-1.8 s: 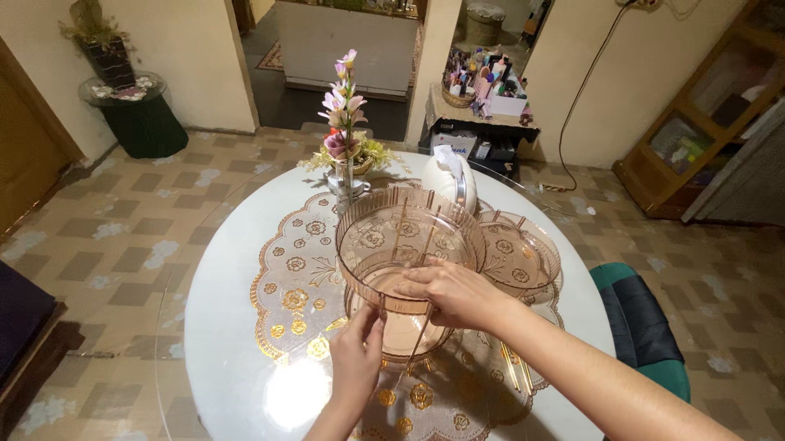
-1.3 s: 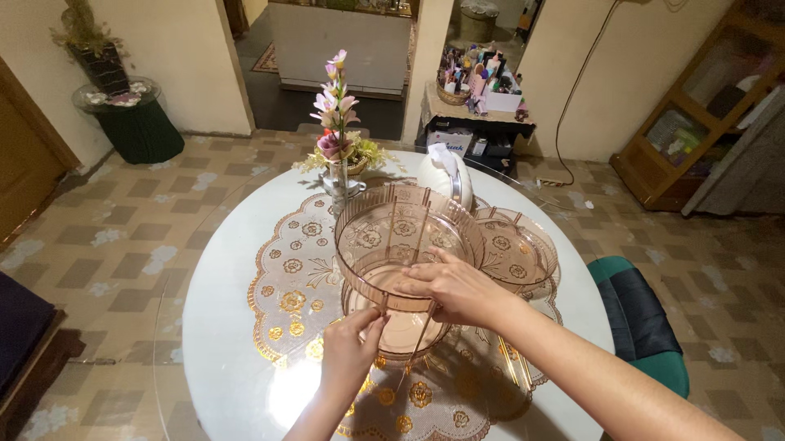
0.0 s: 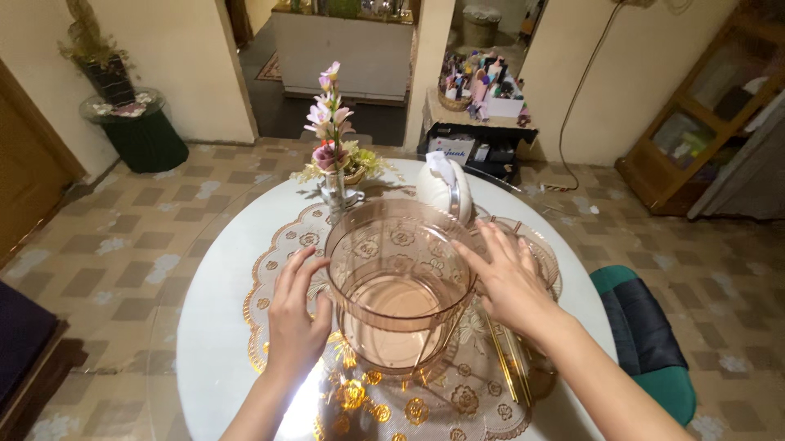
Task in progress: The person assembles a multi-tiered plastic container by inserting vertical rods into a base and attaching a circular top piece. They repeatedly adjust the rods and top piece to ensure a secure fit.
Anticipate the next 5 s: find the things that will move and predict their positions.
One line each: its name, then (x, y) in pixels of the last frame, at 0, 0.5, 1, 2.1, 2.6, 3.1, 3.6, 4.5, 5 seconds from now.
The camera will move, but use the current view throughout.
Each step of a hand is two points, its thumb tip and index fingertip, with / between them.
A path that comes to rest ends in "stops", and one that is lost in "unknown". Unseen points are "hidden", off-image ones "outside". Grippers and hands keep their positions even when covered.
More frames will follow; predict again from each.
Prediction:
left hand: (320, 296)/(326, 261) (367, 347)/(384, 316) (320, 307)/(332, 285) (375, 345)/(374, 333) (387, 343)/(386, 334) (395, 343)/(391, 338) (381, 339)/(378, 333) (360, 323)/(369, 306) (365, 332)/(376, 299)
right hand: (490, 296)/(455, 241) (431, 288)/(424, 251) (404, 329)/(400, 309) (463, 303)/(461, 299) (454, 296)/(454, 293) (456, 293)/(455, 294) (453, 295)/(456, 297) (435, 332)/(433, 300) (441, 318)/(426, 279)

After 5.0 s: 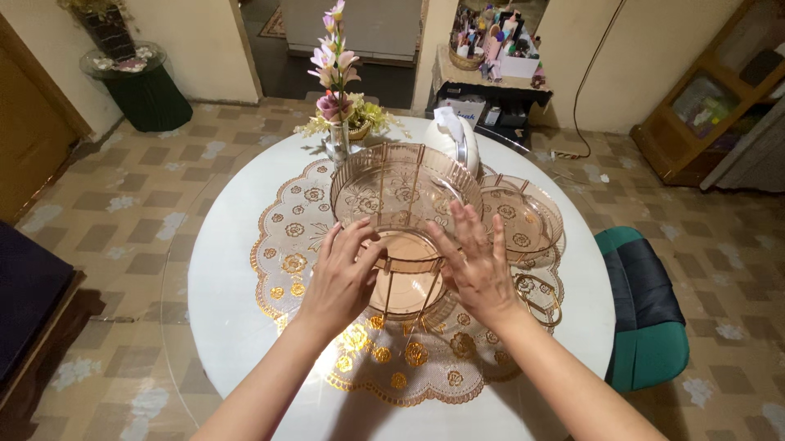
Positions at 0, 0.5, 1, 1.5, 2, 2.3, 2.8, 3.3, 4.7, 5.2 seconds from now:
left hand: (371, 274)/(383, 242) (380, 283)/(386, 239) (403, 286)/(384, 236) (392, 276)/(382, 232) (395, 281)/(371, 230) (395, 282)/(376, 232) (420, 303)/(409, 287) (434, 282)/(404, 234) (431, 287)/(390, 237) (387, 284)/(377, 277)
right hand: (446, 266)/(433, 224) (443, 267)/(432, 233) (450, 270)/(436, 239) (451, 267)/(443, 240) (445, 268)/(440, 239) (444, 267)/(439, 241) (445, 267)/(441, 240) (446, 270)/(439, 241) (447, 277)/(440, 240) (412, 278)/(392, 227)

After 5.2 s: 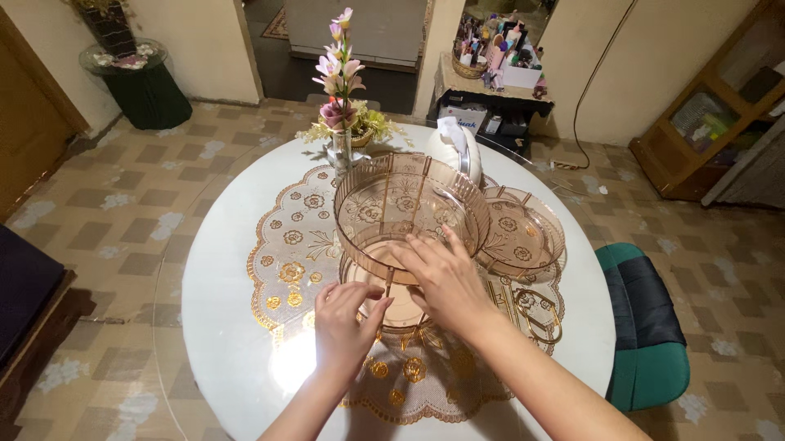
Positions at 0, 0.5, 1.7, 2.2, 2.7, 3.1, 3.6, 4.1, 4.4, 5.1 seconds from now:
left hand: (387, 302)/(377, 295) (390, 300)/(362, 272) (388, 300)/(382, 296) (380, 298)/(376, 295) (404, 309)/(394, 299) (404, 305)/(400, 300) (391, 311)/(377, 296) (392, 294)/(388, 268) (381, 295)/(366, 259) (361, 279)/(361, 251)
right hand: (413, 295)/(394, 243) (414, 302)/(393, 254) (393, 286)/(392, 274) (407, 278)/(405, 260) (406, 284)/(407, 271) (406, 284)/(412, 275) (438, 286)/(436, 276) (422, 283)/(429, 282) (462, 267)/(459, 257) (445, 275)/(444, 269)

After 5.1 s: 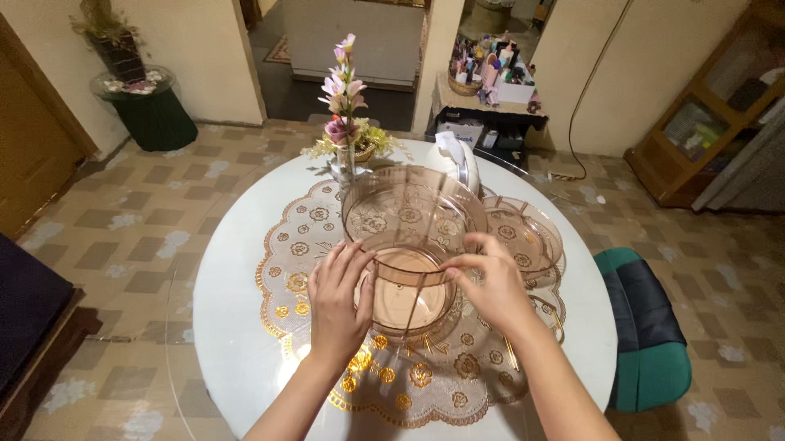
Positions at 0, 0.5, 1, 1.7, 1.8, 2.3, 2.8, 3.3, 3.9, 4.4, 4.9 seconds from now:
left hand: (369, 278)/(369, 253) (401, 259)/(377, 264) (397, 264)/(371, 267) (396, 300)/(392, 288) (398, 299)/(399, 291) (398, 297)/(396, 293) (398, 301)/(400, 291) (399, 297)/(391, 297) (408, 301)/(407, 295) (432, 280)/(427, 275) (402, 209)/(396, 205)
right hand: (447, 274)/(446, 269) (446, 259)/(458, 259) (433, 267)/(453, 261) (416, 272)/(413, 258) (410, 280)/(401, 264) (411, 281)/(412, 276) (414, 283)/(415, 276) (414, 282)/(414, 276) (427, 279)/(416, 269) (431, 302)/(429, 289) (448, 247)/(443, 235)

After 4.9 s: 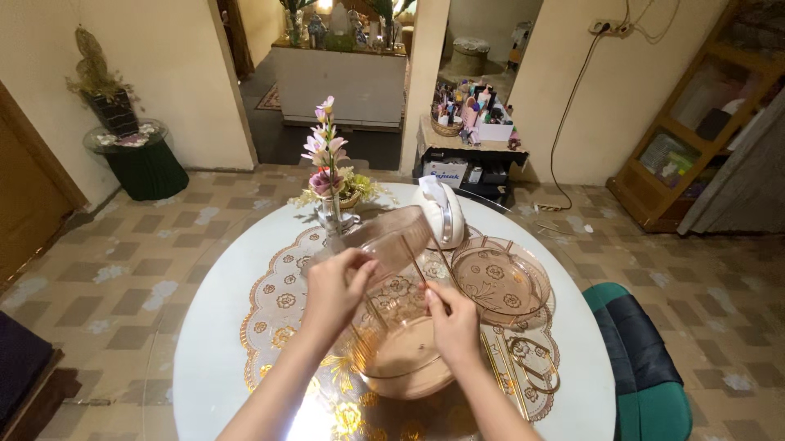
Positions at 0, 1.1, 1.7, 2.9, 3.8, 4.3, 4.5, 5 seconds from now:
two-tier translucent pink organizer with gold rods: (390, 304) (428, 355) (425, 347) (423, 342) (426, 345) (427, 352) stops
left hand: (379, 262)/(373, 256) (352, 320)/(358, 315) (366, 315)/(375, 312) (367, 311)/(354, 278) (379, 331)/(363, 296) (393, 334)/(360, 286) (393, 328)/(359, 283) (402, 331)/(366, 284)
right hand: (429, 294)/(423, 281) (410, 315)/(410, 306) (412, 309)/(404, 304) (407, 306)/(411, 303) (399, 316)/(401, 304) (401, 318)/(409, 315) (404, 314)/(411, 313) (410, 311)/(409, 303)

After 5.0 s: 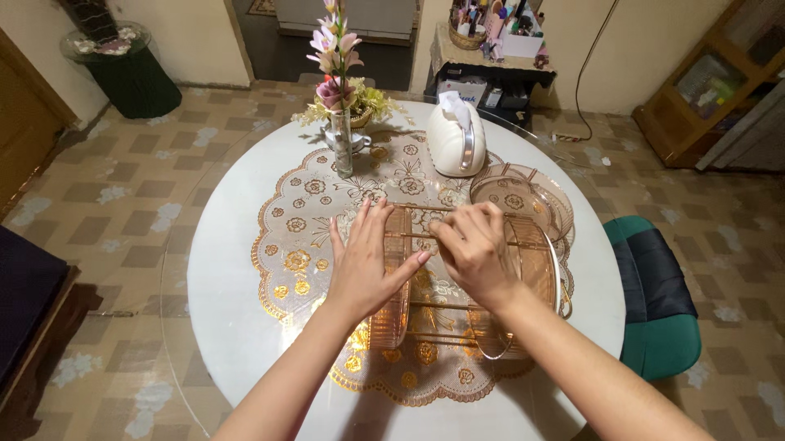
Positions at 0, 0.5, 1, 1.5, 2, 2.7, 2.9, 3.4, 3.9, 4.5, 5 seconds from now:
left hand: (426, 256)/(388, 208) (419, 261)/(372, 204) (418, 264)/(379, 207) (424, 268)/(381, 208) (416, 260)/(380, 208) (379, 235)/(383, 224) stops
right hand: (435, 237)/(435, 228) (440, 242)/(436, 243) (435, 250)/(438, 244) (432, 254)/(439, 254) (430, 256)/(439, 248) (438, 233)/(437, 228) (433, 238)/(431, 226) (429, 233)/(432, 225) (424, 237)/(430, 231) (435, 228)/(428, 233) (424, 232)/(424, 243)

